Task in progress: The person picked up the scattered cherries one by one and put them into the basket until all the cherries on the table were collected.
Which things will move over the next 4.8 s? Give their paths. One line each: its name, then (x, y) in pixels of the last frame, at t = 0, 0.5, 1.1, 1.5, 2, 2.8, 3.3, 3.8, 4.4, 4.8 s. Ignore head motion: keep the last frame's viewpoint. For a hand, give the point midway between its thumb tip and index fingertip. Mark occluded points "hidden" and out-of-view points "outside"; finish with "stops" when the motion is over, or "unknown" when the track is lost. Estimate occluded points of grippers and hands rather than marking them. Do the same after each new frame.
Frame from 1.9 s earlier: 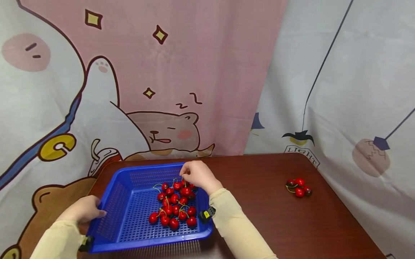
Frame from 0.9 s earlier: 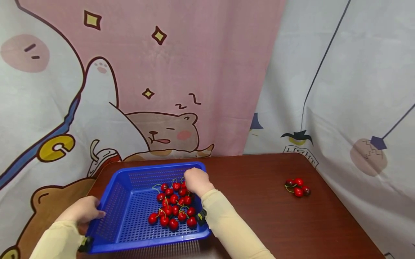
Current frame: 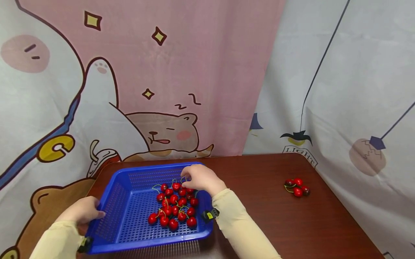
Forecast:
pair of red cherries: (298, 188) (298, 188) (298, 188) (298, 188) (298, 188) (298, 182) (298, 183) (287, 185) (277, 188) (255, 177)
right hand: (184, 182) (200, 175) (236, 179) (253, 185) (274, 187) (286, 191) (290, 189) (289, 192) (278, 184) (258, 174)

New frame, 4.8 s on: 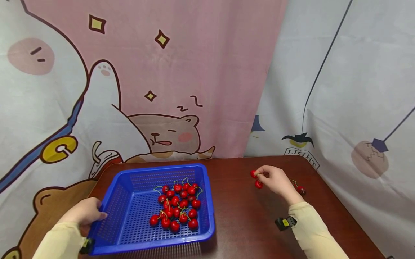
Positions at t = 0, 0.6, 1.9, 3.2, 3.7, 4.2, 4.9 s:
pair of red cherries: (256, 179) (218, 171) (164, 214) (174, 234) stops
right hand: (260, 176) (222, 169) (165, 206) (164, 220) (168, 208) (183, 193) (226, 183)

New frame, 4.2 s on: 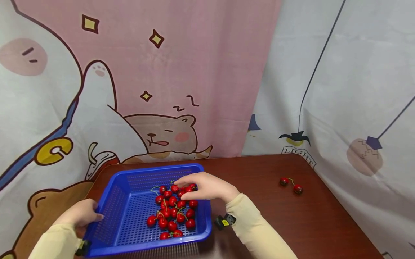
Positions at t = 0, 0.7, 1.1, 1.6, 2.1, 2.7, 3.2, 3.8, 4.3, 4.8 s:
pair of red cherries: (291, 186) (291, 186) (291, 186) (291, 186) (291, 186) (288, 184) (287, 185) (285, 188) (270, 174) (234, 160)
right hand: (179, 193) (223, 183) (248, 183) (273, 176) (290, 169) (296, 177) (295, 184) (297, 184) (280, 167) (245, 153)

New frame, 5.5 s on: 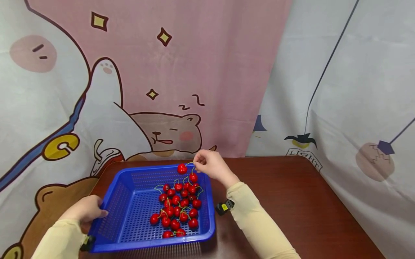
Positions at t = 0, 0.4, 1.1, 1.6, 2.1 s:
pair of red cherries: (188, 173) (177, 179) (177, 194) (182, 202) (181, 204)
right hand: (197, 165) (184, 171) (185, 185) (188, 190) (183, 186)

